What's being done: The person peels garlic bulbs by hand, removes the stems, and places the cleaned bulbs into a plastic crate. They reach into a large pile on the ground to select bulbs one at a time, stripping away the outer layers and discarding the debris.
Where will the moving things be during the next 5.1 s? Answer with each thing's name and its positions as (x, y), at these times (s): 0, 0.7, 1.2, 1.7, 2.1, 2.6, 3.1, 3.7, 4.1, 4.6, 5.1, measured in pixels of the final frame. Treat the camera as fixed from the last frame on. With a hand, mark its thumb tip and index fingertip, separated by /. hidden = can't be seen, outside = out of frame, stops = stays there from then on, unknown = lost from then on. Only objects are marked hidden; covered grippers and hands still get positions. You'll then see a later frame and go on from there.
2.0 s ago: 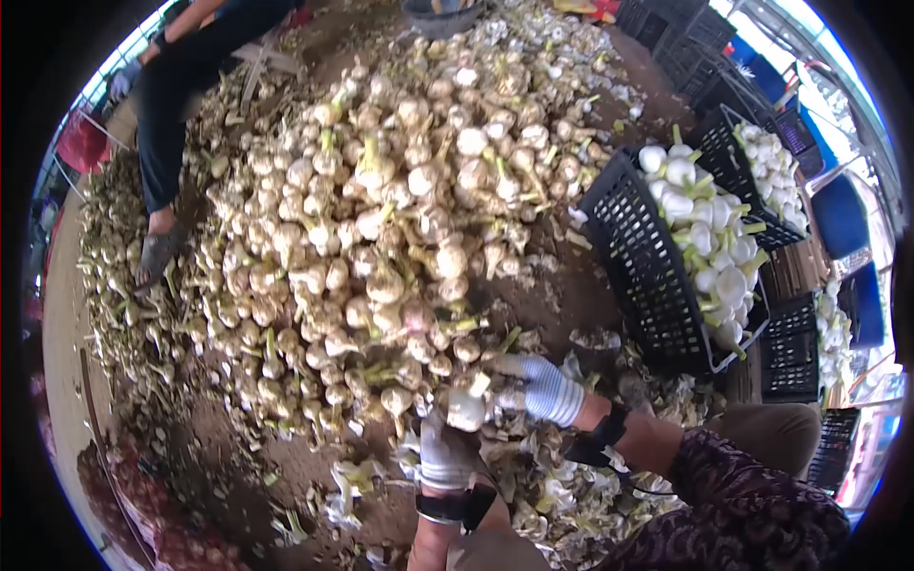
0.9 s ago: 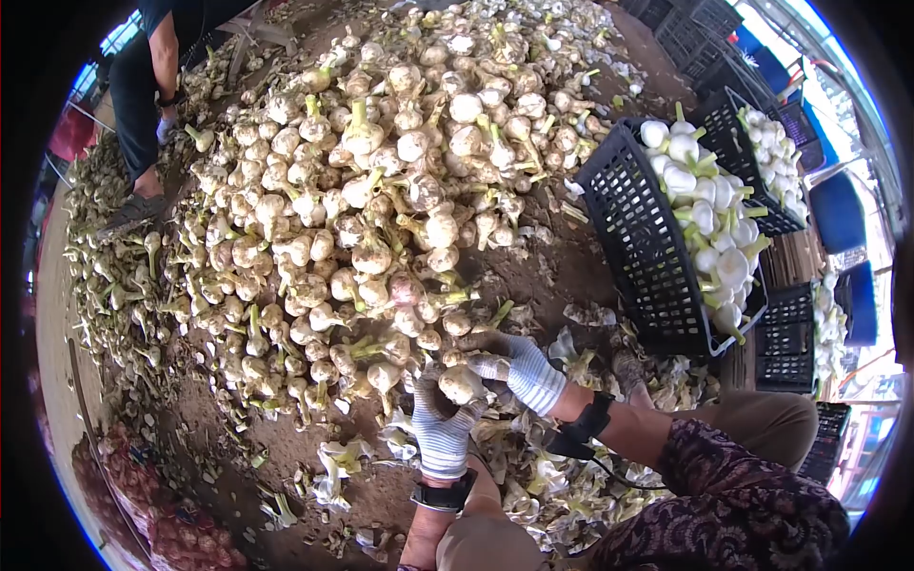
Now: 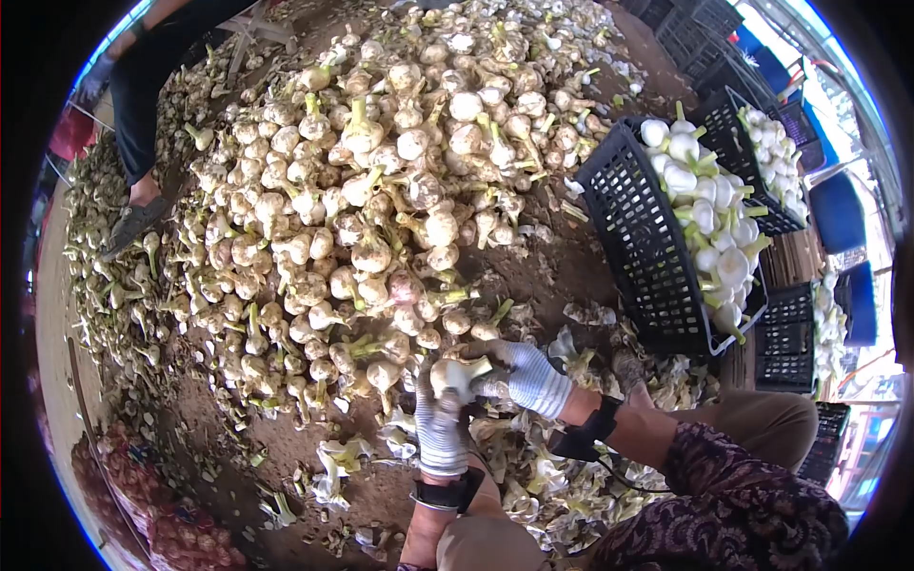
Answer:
white garlic bulb: (451, 380) (464, 387) (487, 387) (514, 342) (637, 301) (733, 311) hidden hidden hidden hidden hidden
small white garlic bulb: hidden hidden hidden (485, 367) (487, 366) (490, 365) (492, 364) (478, 393) (477, 398) (461, 394) (453, 410)
left hand: (446, 388)/(443, 363) (446, 376)/(475, 377) (433, 381)/(416, 359) (465, 416)/(466, 404) (519, 433)/(509, 403) (531, 467)/(526, 453) (460, 422)/(465, 411) (492, 405)/(468, 370) (491, 409)/(465, 383) (467, 410)/(457, 371) (424, 399)/(452, 395)
right hand: (477, 392)/(467, 353) (485, 396)/(466, 364) (507, 361)/(495, 358) (541, 330)/(536, 337) (663, 311)/(662, 295) (746, 295)/(750, 281) (499, 370)/(491, 355) (484, 375)/(486, 354) (482, 384)/(475, 353) (485, 386)/(476, 350) (475, 403)/(465, 391)

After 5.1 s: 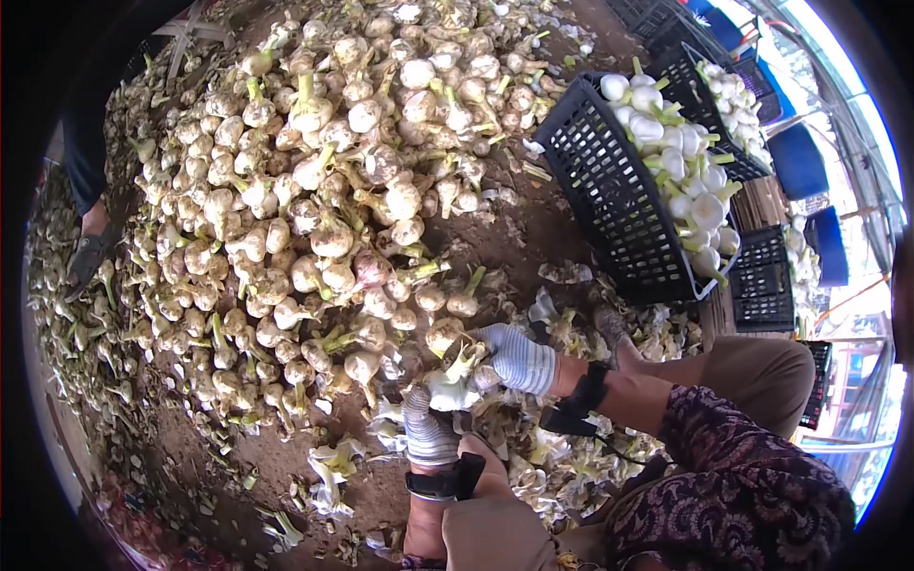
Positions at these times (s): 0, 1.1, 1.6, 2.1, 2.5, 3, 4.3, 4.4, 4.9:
small white garlic bulb: (446, 391) (461, 374) (489, 329) (459, 350) (465, 341) (491, 327) (465, 368) stops
left hand: (413, 385)/(441, 375) (433, 372)/(419, 355) (496, 412)/(494, 397) (457, 363)/(454, 346) (462, 359)/(464, 362) (429, 386)/(426, 381) (462, 388)/(451, 384) (458, 387)/(451, 383) (420, 395)/(416, 391)
right hand: (469, 380)/(455, 369) (472, 352)/(462, 345) (505, 308)/(505, 310) (480, 349)/(482, 334) (481, 347)/(490, 334) (514, 310)/(501, 318) (487, 361)/(486, 362) (486, 363)/(485, 359) (495, 352)/(488, 358)

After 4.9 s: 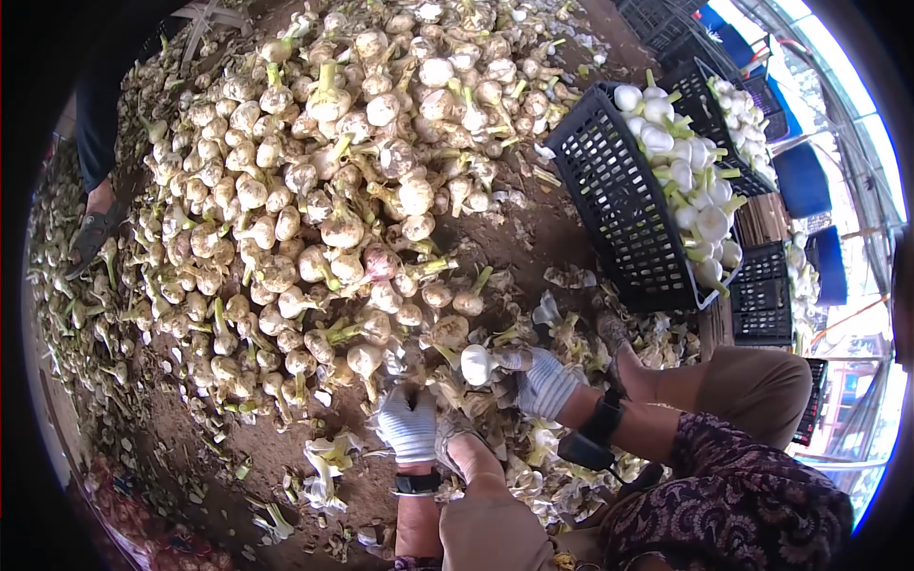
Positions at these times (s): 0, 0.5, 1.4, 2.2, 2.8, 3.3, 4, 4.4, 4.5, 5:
small white garlic bulb: (476, 364) (482, 368) (485, 384) (466, 386) (430, 458) (431, 440) hidden hidden hidden hidden
green-stemmed garlic bulb: (450, 331) (450, 331) (450, 331) (450, 331) (450, 331) (444, 320) (438, 387) (441, 388) (444, 391) (452, 392)
left hand: (423, 390)/(419, 387) (468, 384)/(464, 383) (451, 376)/(442, 380) (461, 413)/(454, 419) (395, 414)/(405, 398) (428, 421)/(428, 407) (459, 397)/(428, 375) (467, 400)/(435, 374) (468, 402)/(429, 378) (471, 404)/(427, 378)
right hand: (501, 350)/(493, 355) (502, 358)/(495, 361) (494, 369)/(484, 375) (489, 381)/(487, 376) (464, 420)/(454, 404) (455, 322)/(446, 310) (460, 350)/(452, 315) (449, 364)/(451, 342) (441, 367)/(439, 334) (460, 373)/(447, 344)

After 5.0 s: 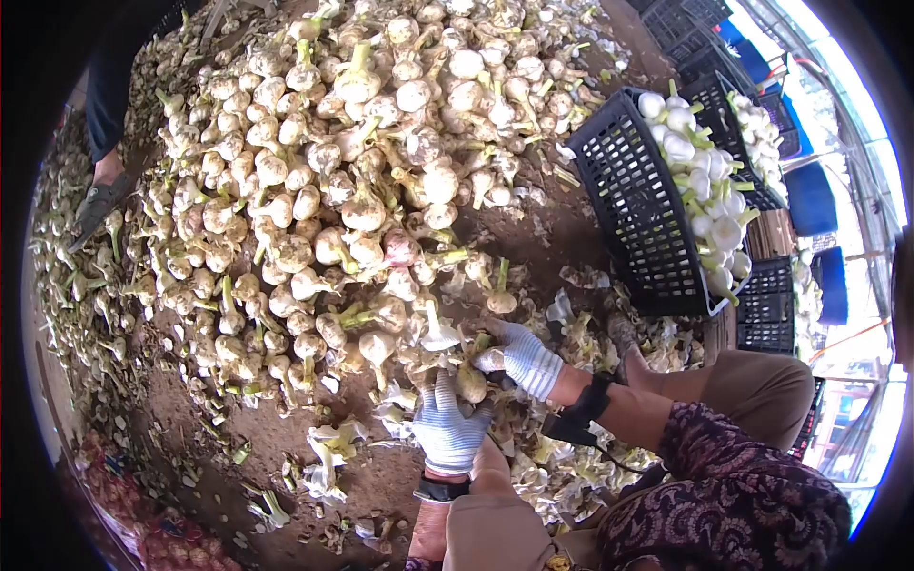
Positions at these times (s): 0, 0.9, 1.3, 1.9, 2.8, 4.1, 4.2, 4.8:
small white garlic bulb: hidden (459, 430) (463, 427) (522, 409) (579, 402) hidden hidden hidden
green-stemmed garlic bulb: (468, 383) (442, 388) (450, 378) (546, 335) (551, 316) hidden hidden hidden
long-stemmed garlic bulb: (376, 345) (376, 345) (376, 345) (376, 345) (376, 345) (376, 345) (370, 340) (459, 355)
left hand: (486, 396)/(445, 367) (459, 405)/(435, 369) (456, 401)/(458, 368) (519, 371)/(497, 342) (573, 360)/(585, 357) (390, 378)/(376, 358) (394, 362)/(375, 339) (474, 365)/(453, 335)
right hand: (478, 364)/(465, 335) (475, 383)/(456, 360) (490, 359)/(465, 315) (568, 298)/(552, 304) (578, 285)/(561, 292) (710, 249)/(714, 223) (647, 273)/(642, 245) (484, 345)/(477, 332)

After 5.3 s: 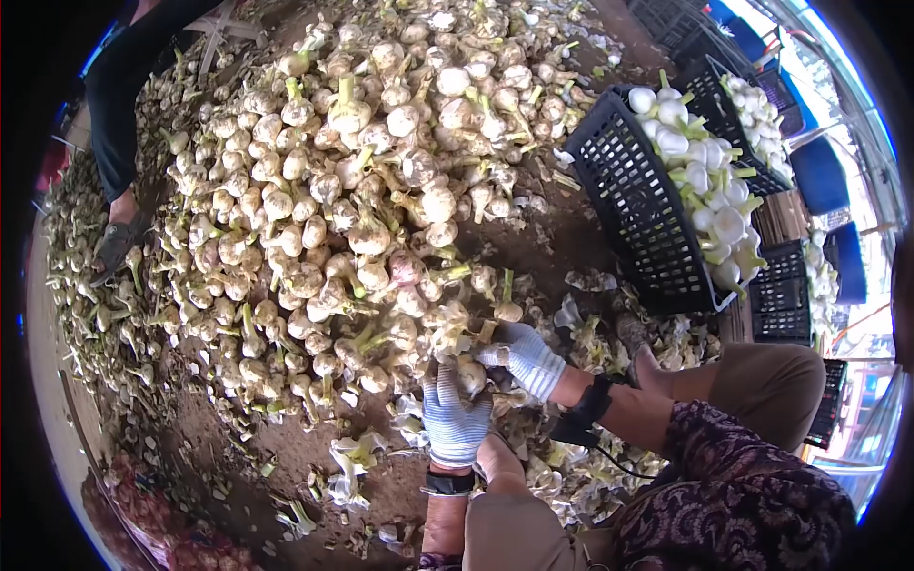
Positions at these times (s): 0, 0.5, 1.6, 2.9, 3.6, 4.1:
long-stemmed garlic bulb: (467, 375) (464, 378) (444, 413) (456, 340) (444, 381) (439, 391)
left hand: (482, 390)/(446, 357) (487, 389)/(438, 359) (405, 410)/(445, 380) (473, 421)/(467, 405) (467, 396)/(433, 369) (411, 393)/(441, 375)
right hand: (477, 350)/(469, 337) (473, 353)/(464, 338) (467, 372)/(453, 364) (477, 309)/(475, 310) (463, 365)/(457, 355) (462, 378)/(443, 357)

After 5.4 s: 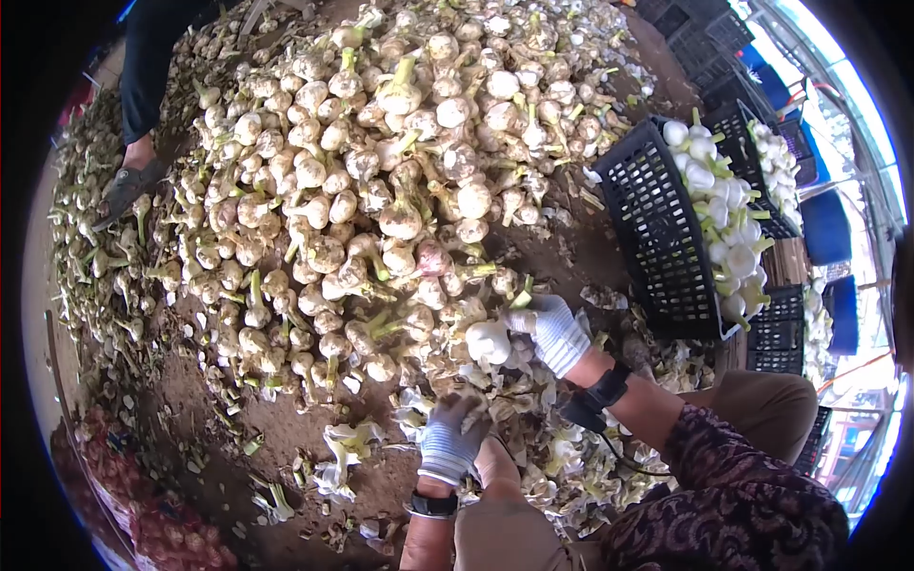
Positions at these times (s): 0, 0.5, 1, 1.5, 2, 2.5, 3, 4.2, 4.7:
long-stemmed garlic bulb: (487, 343) (490, 354) (452, 423) hidden hidden hidden (486, 436) stops
pinkish-purple garlic bulb: (431, 257) (431, 257) (431, 257) (443, 282) (463, 380) (470, 386) (471, 390) (482, 398) (466, 395)
left hand: (479, 413)/(477, 400) (456, 393)/(451, 403) (432, 403)/(448, 389) (445, 387)/(428, 362) (482, 392)/(435, 360) (481, 396)/(447, 366) (491, 404)/(464, 373) (484, 420)/(473, 380) (458, 413)/(460, 382)
right hand: (508, 317)/(507, 315) (514, 322)/(510, 326) (459, 342)/(452, 319) (447, 278)/(443, 272) (462, 356)/(460, 335) (475, 365)/(465, 339) (500, 343)/(495, 314) (505, 376)/(489, 344) (505, 378)/(486, 367)

